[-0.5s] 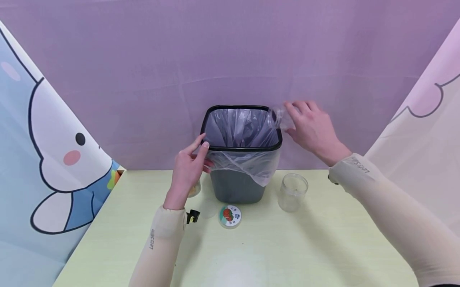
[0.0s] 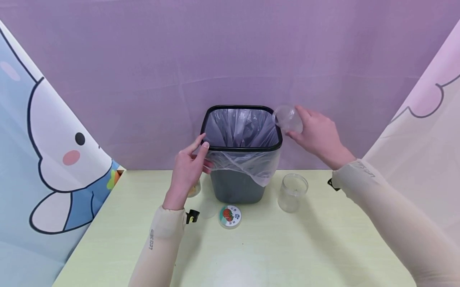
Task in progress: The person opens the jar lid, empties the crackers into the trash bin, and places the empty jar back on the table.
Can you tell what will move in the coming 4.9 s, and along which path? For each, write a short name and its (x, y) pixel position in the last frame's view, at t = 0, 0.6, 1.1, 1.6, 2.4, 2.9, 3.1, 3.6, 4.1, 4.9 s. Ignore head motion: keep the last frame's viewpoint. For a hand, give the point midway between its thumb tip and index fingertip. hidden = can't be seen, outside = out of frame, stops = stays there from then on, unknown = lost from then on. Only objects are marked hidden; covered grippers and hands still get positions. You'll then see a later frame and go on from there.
small clear plastic jar: (289, 120) (309, 137) (325, 161) (323, 182) (319, 189) stops
left hand: (205, 138) (206, 138) (205, 138) (205, 138) (205, 139) (205, 140) (205, 142) (190, 159) (182, 173) (185, 181)
right hand: (291, 119) (308, 139) (325, 162) (323, 180) (321, 187) (327, 198) (327, 203) (314, 214) (296, 219) (283, 218)

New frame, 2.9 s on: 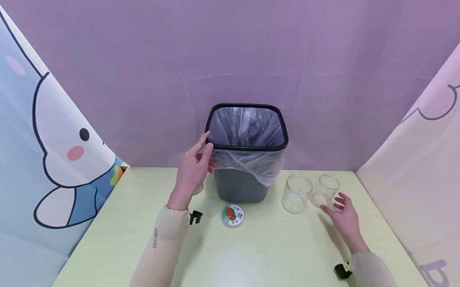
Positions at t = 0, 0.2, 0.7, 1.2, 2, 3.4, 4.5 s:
wide clear jar of crackers: (198, 188) (198, 188) (198, 188) (193, 180) (192, 182) (237, 230) (249, 239)
clear plastic jar lid: hidden hidden (191, 171) (190, 174) (189, 177) (235, 224) (247, 234)
left hand: (210, 138) (209, 140) (193, 157) (185, 170) (188, 179) (233, 227) (245, 236)
right hand: (331, 200) (332, 205) (318, 215) (300, 220) (286, 219) (257, 233) (249, 239)

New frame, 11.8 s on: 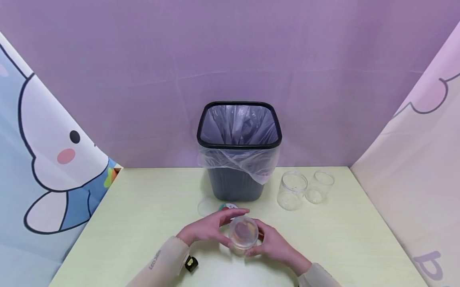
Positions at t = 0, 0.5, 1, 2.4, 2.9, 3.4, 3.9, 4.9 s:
clear plastic jar lid: (244, 231) (243, 232) (243, 231) (244, 232) (243, 231) (243, 231) (244, 229) (218, 212)
left hand: (239, 229) (241, 232) (242, 232) (235, 227) (240, 230) (241, 231) (241, 231) (215, 213)

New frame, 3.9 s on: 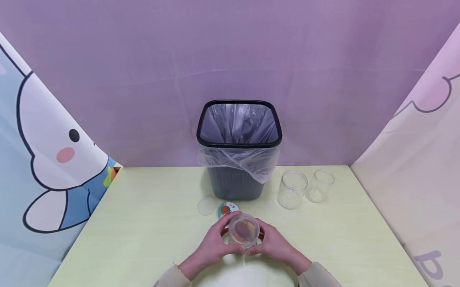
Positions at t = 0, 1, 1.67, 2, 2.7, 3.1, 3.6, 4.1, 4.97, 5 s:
clear plastic jar lid: (244, 228) (218, 211) (188, 206) (179, 208) (177, 214) stops
left hand: (241, 230) (215, 212) (184, 206) (175, 207) (171, 214) (171, 211) (173, 192) (184, 170) (204, 142) (204, 141)

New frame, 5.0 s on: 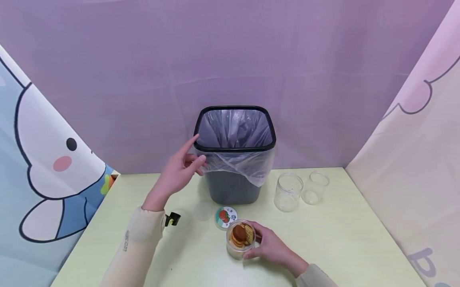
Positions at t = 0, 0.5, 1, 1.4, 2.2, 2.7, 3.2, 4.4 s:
wide clear jar of crackers: (241, 238) (241, 239) (242, 238) (254, 228) (292, 196) (307, 170) (302, 139) (279, 114)
left hand: (201, 146) (200, 134) stops
right hand: (241, 240) (241, 239) (242, 236) (255, 226) (295, 195) (305, 168) (302, 136) (276, 113)

